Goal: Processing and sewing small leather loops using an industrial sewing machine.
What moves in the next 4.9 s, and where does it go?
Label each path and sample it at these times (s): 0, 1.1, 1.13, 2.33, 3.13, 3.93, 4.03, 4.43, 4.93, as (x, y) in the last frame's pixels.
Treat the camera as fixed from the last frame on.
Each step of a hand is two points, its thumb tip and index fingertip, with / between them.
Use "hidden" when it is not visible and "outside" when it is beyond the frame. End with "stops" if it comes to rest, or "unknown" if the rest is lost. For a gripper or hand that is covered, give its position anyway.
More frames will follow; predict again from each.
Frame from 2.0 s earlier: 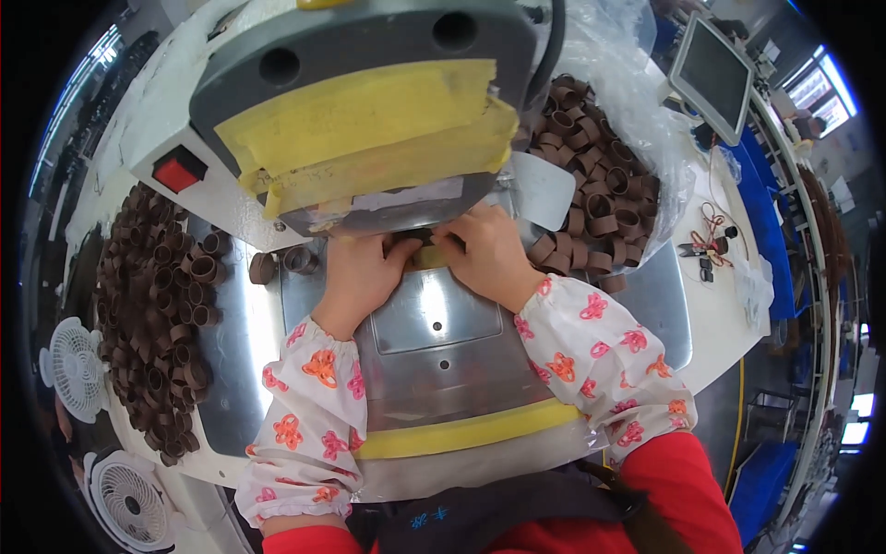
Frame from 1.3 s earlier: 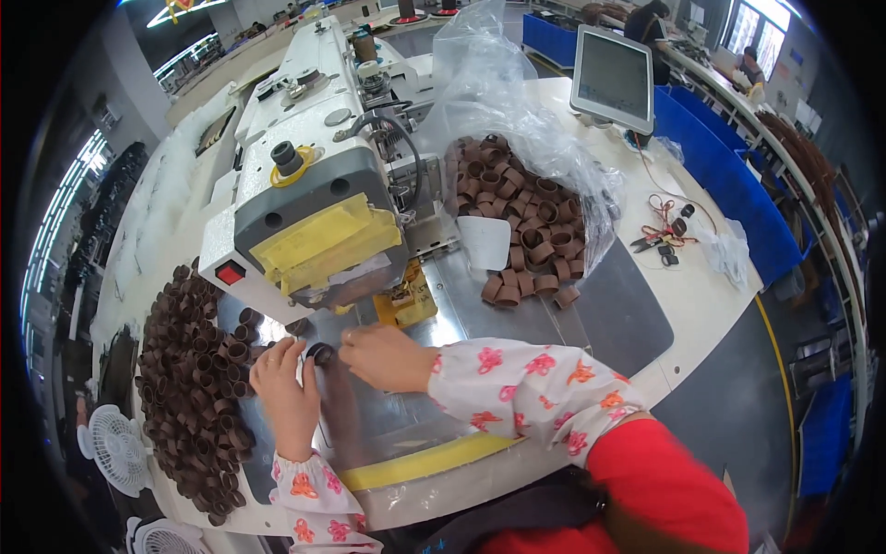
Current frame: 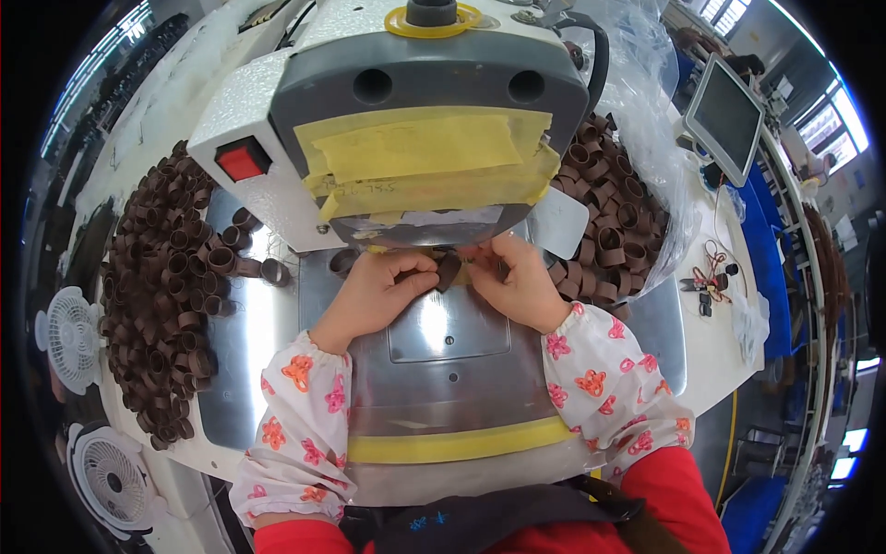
brown leather loop: (447, 269) (442, 263) (442, 264) (436, 254) hidden hidden hidden hidden hidden
left hand: (434, 279)/(430, 271) (435, 260)/(419, 260) (435, 260)/(418, 260) (431, 258)/(415, 254) (421, 265)/(424, 267) (430, 269)/(413, 267) (429, 269)/(414, 267) (428, 266)/(421, 248) (430, 262)/(422, 246)
right hand: (469, 270)/(463, 253) (462, 254)/(463, 253) (462, 254)/(464, 253) (463, 254)/(470, 255) (435, 303)/(432, 297) (466, 258)/(461, 253) stops

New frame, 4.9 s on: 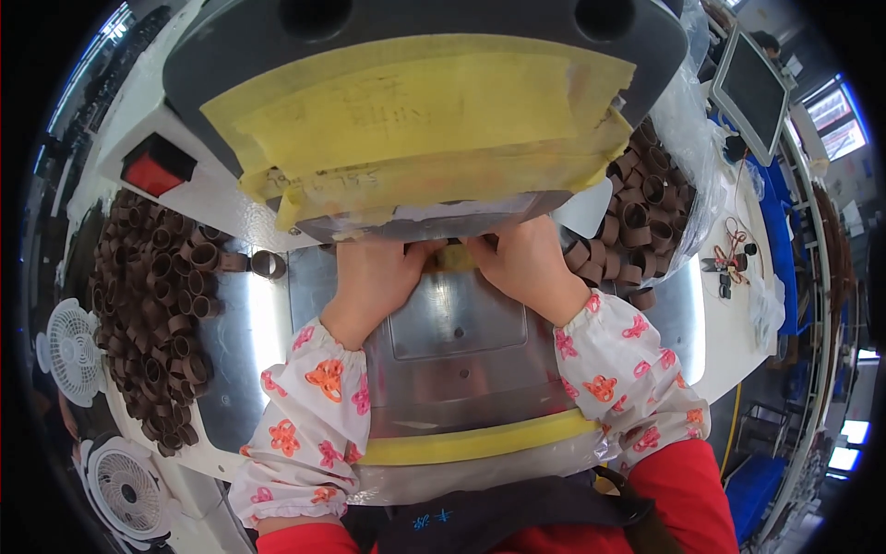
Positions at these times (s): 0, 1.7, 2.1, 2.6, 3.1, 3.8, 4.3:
brown leather loop: (451, 242) (360, 262) hidden hidden hidden hidden hidden
left hand: (434, 241)/(425, 223) (291, 242)/(274, 222) (207, 224)/(197, 225) (290, 234)/(272, 212) (376, 241)/(371, 215) (440, 230)/(436, 222) (428, 228)/(427, 222)
right hand: (478, 232)/(475, 231) (384, 276)/(374, 261) (514, 248)/(517, 235) (582, 206)/(583, 199) (576, 207)/(581, 203) (590, 184)/(592, 177) (589, 180)/(590, 177)

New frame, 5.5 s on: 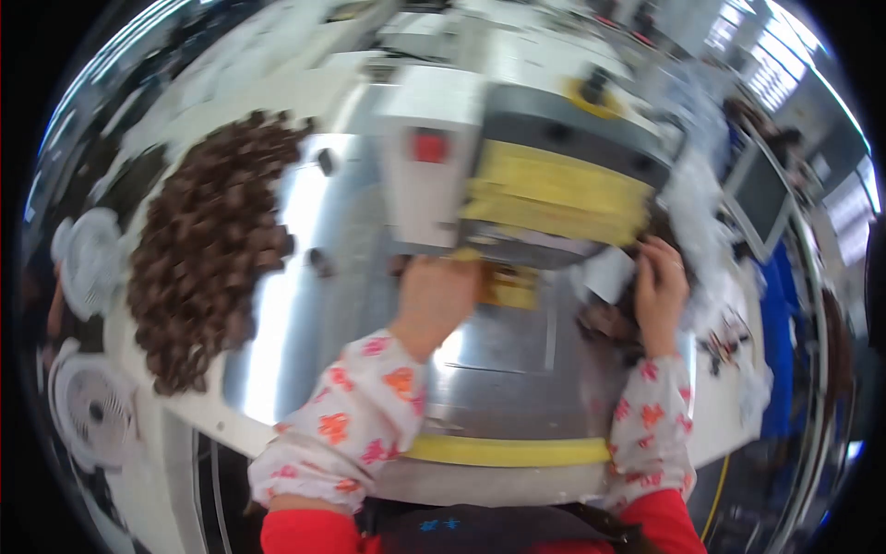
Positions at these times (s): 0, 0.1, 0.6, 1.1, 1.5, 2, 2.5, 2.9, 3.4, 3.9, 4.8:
brown leather loop: hidden hidden hidden hidden (553, 290) (507, 293) (498, 279) (504, 284) (503, 287) (502, 286) (498, 307)
left hand: (466, 284)/(461, 283) (470, 273)/(470, 268) (473, 274)/(469, 273) (496, 269)/(497, 271) (486, 278)/(498, 278) (500, 308)/(494, 285) (491, 289)/(482, 275) (492, 282)/(483, 276) (488, 285)/(488, 272) (490, 282)/(489, 269) (497, 320)/(480, 307)
right hand: (648, 261)/(646, 250) (658, 257)/(657, 248) (642, 244)/(645, 237) (641, 207)/(643, 196) (556, 288)/(557, 279) (517, 303)/(529, 287) (518, 287)/(521, 285) (523, 282)/(522, 282) (521, 283)/(522, 279) (516, 282)/(516, 284) (511, 310)/(518, 305)

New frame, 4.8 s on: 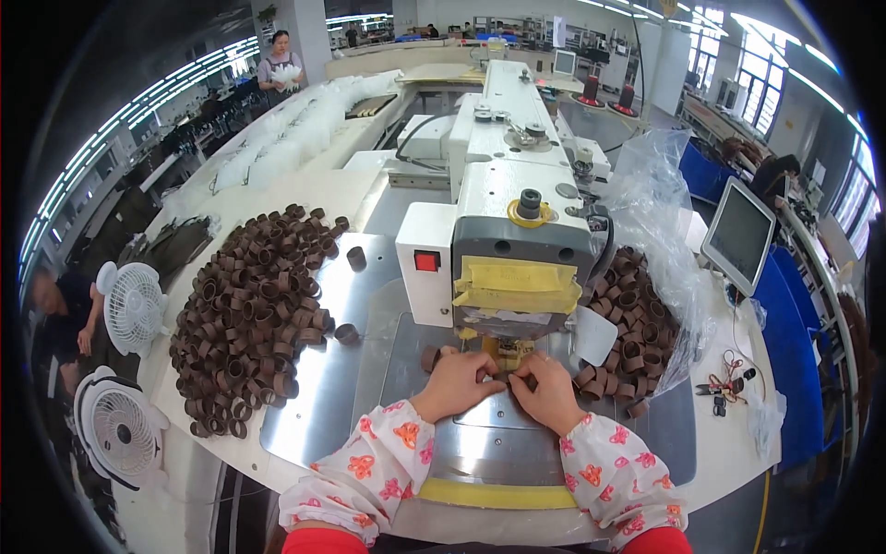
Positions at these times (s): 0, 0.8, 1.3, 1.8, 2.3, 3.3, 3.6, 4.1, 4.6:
brown leather loop: hidden hidden (508, 366) (502, 354) (503, 363) (505, 363) (505, 361) (463, 375) hidden
brown leather loop: (431, 359) (431, 359) (431, 359) (431, 359) (431, 359) (431, 359) (431, 359) (431, 359) (406, 343)
left hand: (502, 388)/(487, 378) (509, 368)/(509, 365) (494, 366)/(499, 354) (493, 363)/(479, 364) (491, 357)/(490, 345) (489, 359)/(491, 344) (492, 359)/(491, 342) (455, 383)/(451, 372) (396, 359)/(396, 345)
right hand: (513, 379)/(519, 374) (485, 415)/(480, 414) (510, 381)/(511, 367) (519, 359)/(519, 354) (520, 355)/(518, 347) (519, 357)/(518, 357) (519, 357)/(519, 358) (472, 384)/(481, 379) (593, 314)/(595, 313)

